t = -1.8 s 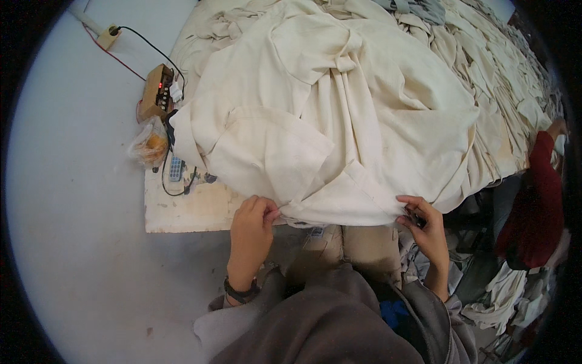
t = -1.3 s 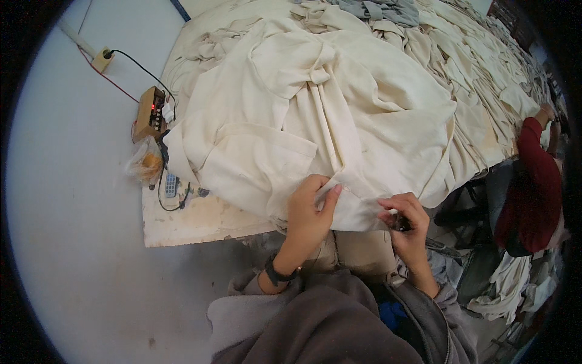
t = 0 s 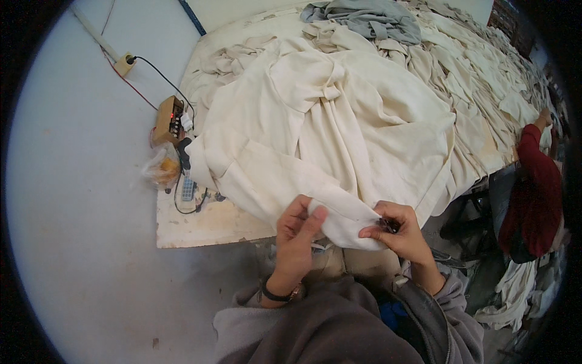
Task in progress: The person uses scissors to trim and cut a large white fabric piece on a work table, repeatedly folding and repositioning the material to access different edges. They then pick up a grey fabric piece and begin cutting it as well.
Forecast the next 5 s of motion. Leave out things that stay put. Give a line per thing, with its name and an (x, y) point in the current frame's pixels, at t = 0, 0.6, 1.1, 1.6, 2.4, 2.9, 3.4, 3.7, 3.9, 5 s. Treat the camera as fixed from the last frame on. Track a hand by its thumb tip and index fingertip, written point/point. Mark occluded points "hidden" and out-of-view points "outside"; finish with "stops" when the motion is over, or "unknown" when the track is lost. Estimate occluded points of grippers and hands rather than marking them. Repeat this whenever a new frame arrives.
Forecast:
cream white garment: (323, 141) (323, 144) (295, 143) (295, 141) (298, 141) (298, 143) (293, 142) (295, 141) (295, 140) (286, 154)
black thread snips: (389, 225) (448, 199) (433, 195) (418, 179) (416, 209) (410, 204) (403, 199) (393, 211) (428, 200) (382, 216)
left hand: (320, 209)/(323, 209) (289, 259)/(252, 247) (159, 189)/(161, 184) (324, 200)/(328, 213) (323, 207)/(328, 221) (323, 207)/(312, 218) (300, 206)/(286, 224) (314, 208)/(301, 220) (313, 211)/(300, 224) (284, 259)/(294, 256)
right hand: (370, 227)/(371, 216) (438, 178)/(445, 172) (406, 202)/(412, 196) (388, 179)/(387, 174) (387, 214)/(382, 201) (459, 206)/(442, 216) (370, 205)/(369, 187) (366, 211)/(365, 214) (406, 210)/(396, 216) (349, 230)/(339, 213)

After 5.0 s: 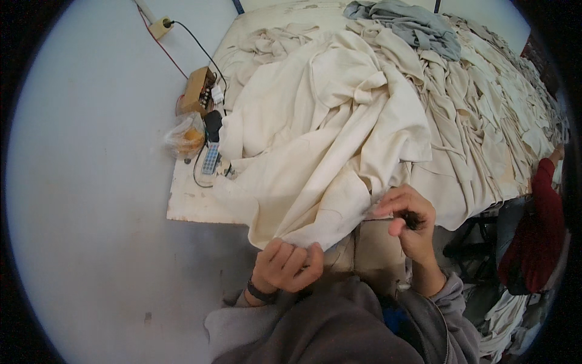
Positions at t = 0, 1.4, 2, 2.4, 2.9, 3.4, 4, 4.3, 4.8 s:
cream white garment: (327, 141) (328, 145) (332, 144) (332, 143) (331, 145) (329, 143) (365, 145) (302, 187) (327, 150)
black thread snips: (410, 219) (414, 204) (389, 239) (383, 235) (384, 242) hidden hidden hidden (439, 211)
left hand: (307, 247)/(318, 246) (352, 235)/(352, 232) (346, 239)/(343, 239) (352, 243)/(348, 243) (345, 243)/(347, 242) (346, 271)/(342, 265) (188, 215)/(192, 191) (177, 112)/(164, 99) (357, 200)/(358, 189)
right hand: (375, 228)/(371, 210) (390, 213)/(386, 202) (375, 241)/(366, 233) (373, 234)/(367, 232) (367, 244)/(362, 231) (421, 178)/(424, 164) (484, 226)/(482, 220) (441, 228)/(442, 227) (425, 202)/(427, 211)

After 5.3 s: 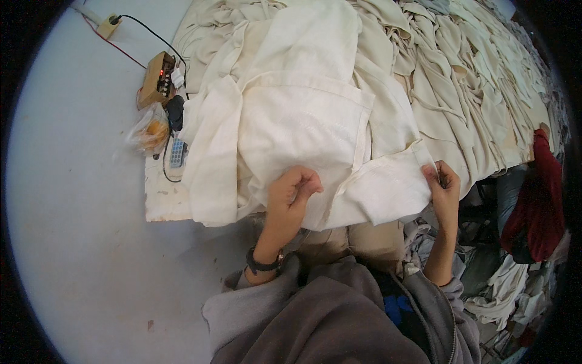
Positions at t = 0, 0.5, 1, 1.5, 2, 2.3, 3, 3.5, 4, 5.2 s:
black thread snips: (442, 178) (453, 185) (451, 203) (473, 264) (439, 221) (421, 203) (438, 232) (408, 218) (407, 218) (430, 212)
left hand: (320, 187)/(318, 189) (356, 207)/(366, 191) (382, 185)/(369, 200) (365, 187)/(355, 205) (358, 186)/(353, 206) (370, 204)/(369, 205) (375, 209)/(377, 205) (373, 208)/(376, 205) (373, 211)/(377, 209) (319, 237)/(317, 204)
right hand: (424, 167)/(426, 176) (436, 177)/(432, 184) (429, 186)/(437, 169) (430, 284)/(424, 265) (438, 278)/(427, 271) (398, 196)/(395, 195) (406, 221)/(412, 213) (391, 222)/(401, 203) (388, 221)/(397, 204) (411, 203)/(419, 190)

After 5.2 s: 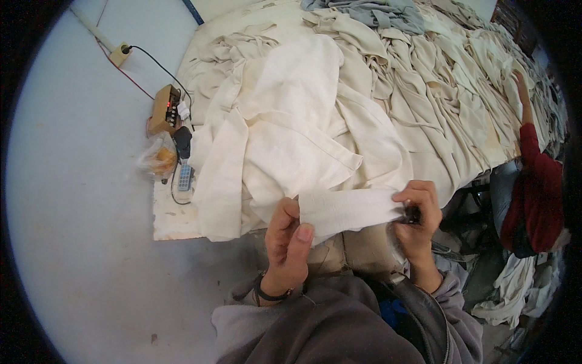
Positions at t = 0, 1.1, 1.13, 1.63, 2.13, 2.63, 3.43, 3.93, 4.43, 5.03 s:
black thread snips: (411, 214) (426, 188) (427, 188) (396, 161) (402, 164) (402, 164) (401, 165) (377, 183) (356, 190) (387, 166)
left hand: (308, 235)/(306, 210) (263, 187)/(255, 187) (266, 188)/(258, 186) (339, 196)/(325, 180) (325, 197)/(318, 194) (341, 192)/(334, 189) (338, 192)/(334, 190) (327, 190)/(327, 186) (331, 186)/(331, 183) (350, 184)/(344, 174)
right hand: (394, 210)/(398, 195) (416, 182)/(419, 176) (417, 182)/(420, 174) (398, 169)/(389, 151) (400, 166)/(394, 150) (399, 167)/(393, 150) (398, 168)/(392, 150) (369, 188)/(376, 170) (349, 195)/(352, 186) (394, 154)/(383, 155)

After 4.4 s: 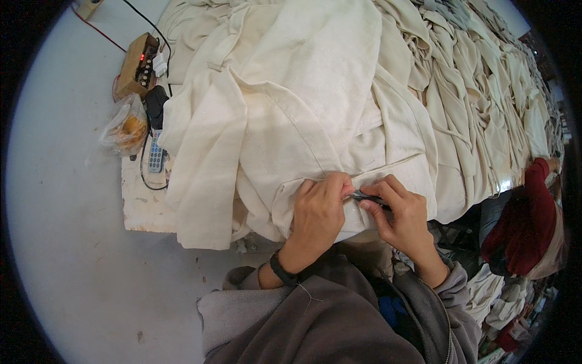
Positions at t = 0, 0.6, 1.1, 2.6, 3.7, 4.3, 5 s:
cream white garment: (296, 118) (297, 119) (303, 120) (305, 118) (361, 197) (423, 166) (397, 128)
black thread snips: (373, 199) (413, 178) (388, 197) (395, 190) hidden hidden hidden
left hand: (344, 188)/(345, 186) (367, 190)/(362, 176) (352, 174)/(350, 174) (352, 201)/(345, 185) (376, 295)/(390, 294) (263, 135)/(288, 94) (150, 235)/(137, 203)
right hand: (365, 203)/(369, 193) (424, 167)/(410, 161) (376, 193)/(379, 181) (371, 203)/(375, 167) (466, 281)/(482, 277) (533, 197)/(536, 183) (499, 244)/(503, 238)

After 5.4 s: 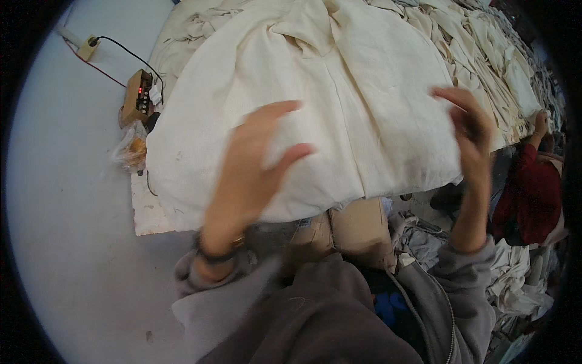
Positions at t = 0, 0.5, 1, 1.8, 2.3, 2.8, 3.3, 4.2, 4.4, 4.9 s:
cream white garment: (309, 114) (299, 119) (283, 101) (276, 81) (290, 111) (303, 113) (309, 120) stops
black thread snips: hidden (423, 96) (311, 26) (495, 84) (466, 190) (430, 156) (424, 161) (411, 172) (356, 199) (341, 237)
left hand: (291, 151)/(277, 112) (255, 125)/(237, 108) (325, 111)/(310, 82) (317, 125)/(328, 111) (367, 165)/(363, 131) (337, 154)/(332, 146) (271, 134)/(284, 124) (236, 161)/(225, 155) (327, 148)/(315, 130) (292, 128)/(299, 133)
right hand: (450, 118)/(441, 99) (422, 98)/(415, 80) (301, 25)/(306, 11) (476, 70)/(482, 72) (454, 159)/(461, 146) (416, 145)/(419, 146) (345, 246)/(324, 222) (385, 173)/(384, 155) (349, 204)/(348, 162) (342, 245)/(320, 201)

